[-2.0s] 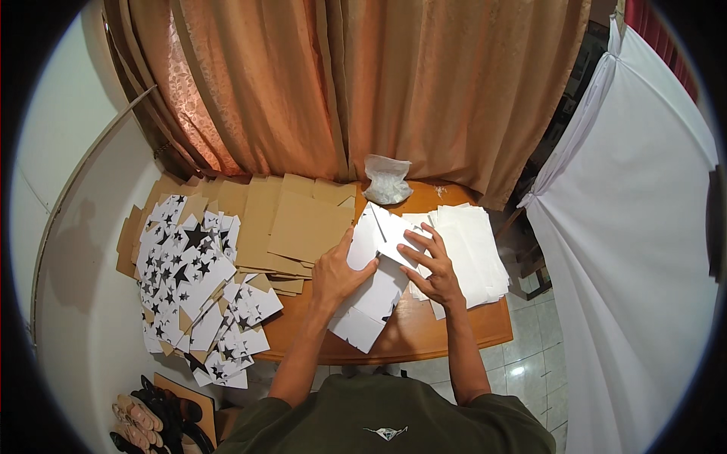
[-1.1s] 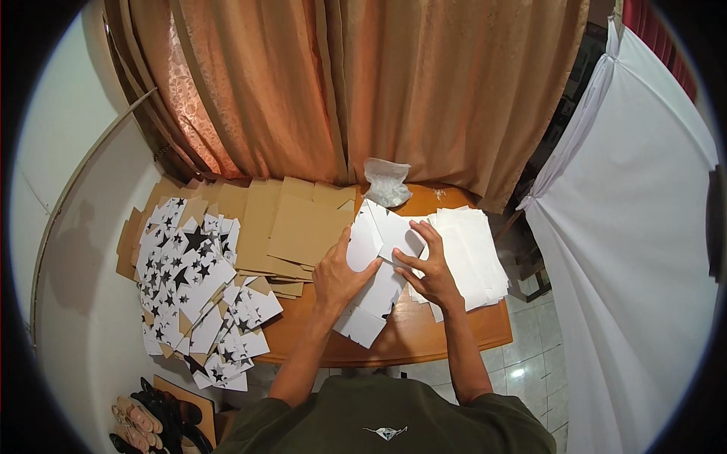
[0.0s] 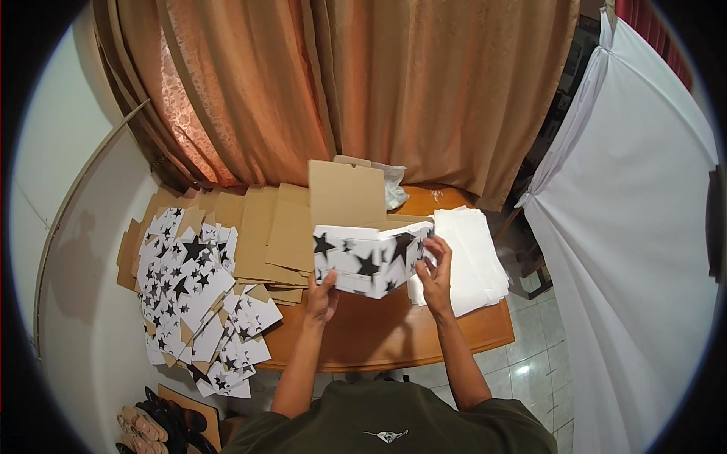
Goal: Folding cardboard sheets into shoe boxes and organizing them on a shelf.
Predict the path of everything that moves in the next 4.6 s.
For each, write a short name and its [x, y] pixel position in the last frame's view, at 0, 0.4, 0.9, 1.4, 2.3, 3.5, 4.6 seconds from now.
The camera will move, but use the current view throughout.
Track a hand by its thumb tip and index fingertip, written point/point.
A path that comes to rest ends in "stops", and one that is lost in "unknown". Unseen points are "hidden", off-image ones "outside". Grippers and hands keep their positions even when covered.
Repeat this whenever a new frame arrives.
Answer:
star-patterned shoe box: [366, 241] [370, 252] [367, 260] [361, 298] [361, 306] [369, 282] [369, 282]
white tissue paper sheet: [471, 263] [471, 263] [471, 263] [471, 263] [471, 263] [471, 263] [476, 242]
left hand: [333, 274]/[330, 256] [306, 279]/[319, 260] [326, 289]/[308, 268] [326, 327]/[315, 306] [329, 333]/[323, 319] [377, 311]/[376, 294] [418, 288]/[402, 284]
right hand: [417, 265]/[434, 238] [438, 254]/[433, 248] [424, 290]/[431, 271] [408, 319]/[414, 306] [404, 328]/[411, 309] [416, 319]/[436, 298] [464, 278]/[469, 266]

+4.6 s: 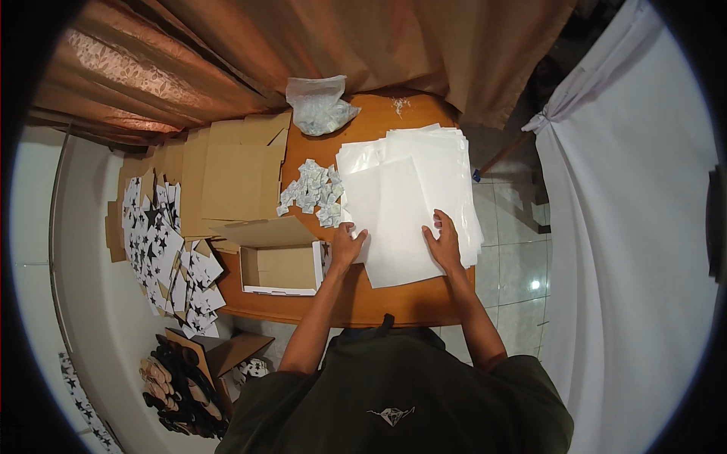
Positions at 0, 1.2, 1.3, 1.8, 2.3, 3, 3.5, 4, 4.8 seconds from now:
white tissue paper sheet: [393, 222] [350, 243] [332, 251] [283, 298] [252, 281] [279, 261] [276, 265] [280, 264] [295, 266]
left hand: [366, 232]/[351, 224] [263, 225]/[290, 215] [249, 239]/[277, 232] [250, 290]/[256, 280] [220, 287]/[228, 277] [249, 265]/[247, 258] [254, 269]/[237, 253] [275, 268]/[282, 258] [285, 264]/[289, 246]
right hand: [424, 228]/[437, 210] [409, 216]/[406, 212] [393, 223]/[390, 219] [324, 254]/[325, 243] [332, 270]/[328, 269] [345, 256]/[353, 254] [340, 260]/[353, 254] [301, 270]/[299, 255] [315, 268]/[318, 247]

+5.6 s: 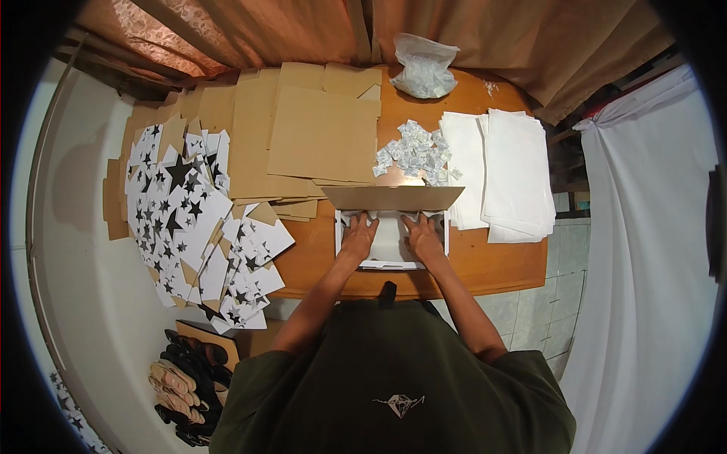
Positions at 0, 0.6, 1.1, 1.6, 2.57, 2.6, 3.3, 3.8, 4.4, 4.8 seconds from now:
white tissue paper sheet: [390, 238] [390, 238] [387, 238] [389, 238] [374, 236] stops
small silica gel packet: hidden hidden hidden hidden hidden hidden hidden [448, 179] [452, 184] [465, 196]
left hand: [364, 236]/[375, 220] [363, 243]/[376, 220] [370, 252]/[375, 221] [374, 249]/[372, 231] [411, 242]/[408, 227] [417, 242]/[414, 228] [464, 213]/[456, 208] [443, 187]/[435, 177] [453, 184]/[447, 181] [467, 197]/[462, 193]
right hand: [406, 239]/[405, 215] [412, 237]/[405, 223] [401, 247]/[403, 223] [402, 247]/[403, 226] [425, 233]/[429, 223] [431, 232]/[436, 222] [469, 204]/[469, 198] [455, 184]/[456, 174] [458, 186]/[459, 180] [467, 197]/[466, 194]

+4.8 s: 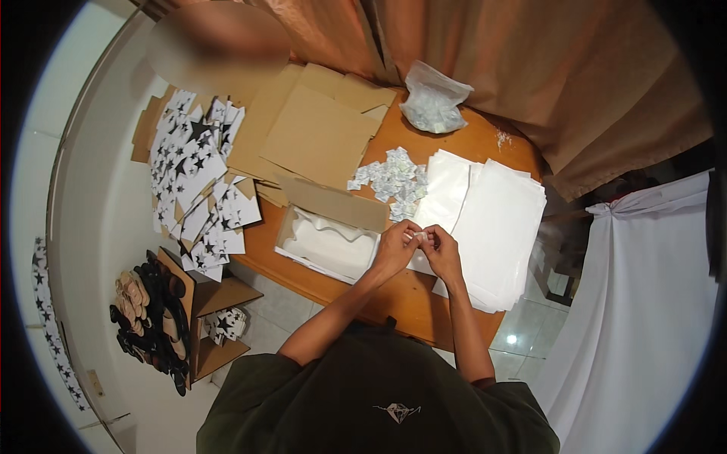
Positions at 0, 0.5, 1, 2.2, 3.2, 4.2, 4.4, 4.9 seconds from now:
star-patterned shoe box: [329, 230] [329, 230] [329, 230] [317, 231] [317, 250] [318, 244] [302, 242] [334, 245]
small silica gel packet: [418, 236] [351, 242] [328, 239] hidden hidden hidden hidden hidden
left hand: [418, 237]/[416, 231] [348, 244]/[346, 241] [323, 239]/[322, 235] [314, 178]/[320, 170] [306, 252]/[309, 241] [297, 261]/[295, 248] [273, 235]/[274, 225] [297, 222]/[301, 207]
right hand: [419, 237]/[420, 235] [356, 245]/[360, 243] [330, 238]/[333, 238] [344, 190]/[343, 176] [328, 263]/[326, 256] [334, 264]/[337, 251] [324, 255]/[323, 245] [300, 244]/[295, 224]

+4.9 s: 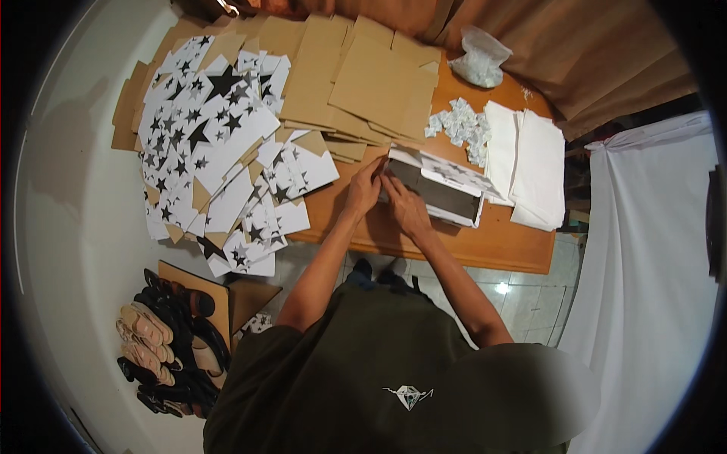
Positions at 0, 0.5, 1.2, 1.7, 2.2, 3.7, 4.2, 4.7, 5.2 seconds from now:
left hand: [379, 175]/[380, 159] [382, 182]/[378, 175] [457, 222]/[462, 208] [450, 238]/[457, 226] [421, 197]/[426, 180] [412, 207]/[418, 198] [412, 204]/[416, 196] [418, 209]/[417, 197] [419, 205]/[416, 196]
right hand: [393, 197]/[385, 176] [398, 203]/[396, 185] [460, 220]/[469, 210] [463, 231]/[469, 224] [438, 203]/[445, 187] [438, 219]/[435, 206] [436, 216]/[437, 206] [433, 220]/[440, 213] [427, 220]/[438, 210]

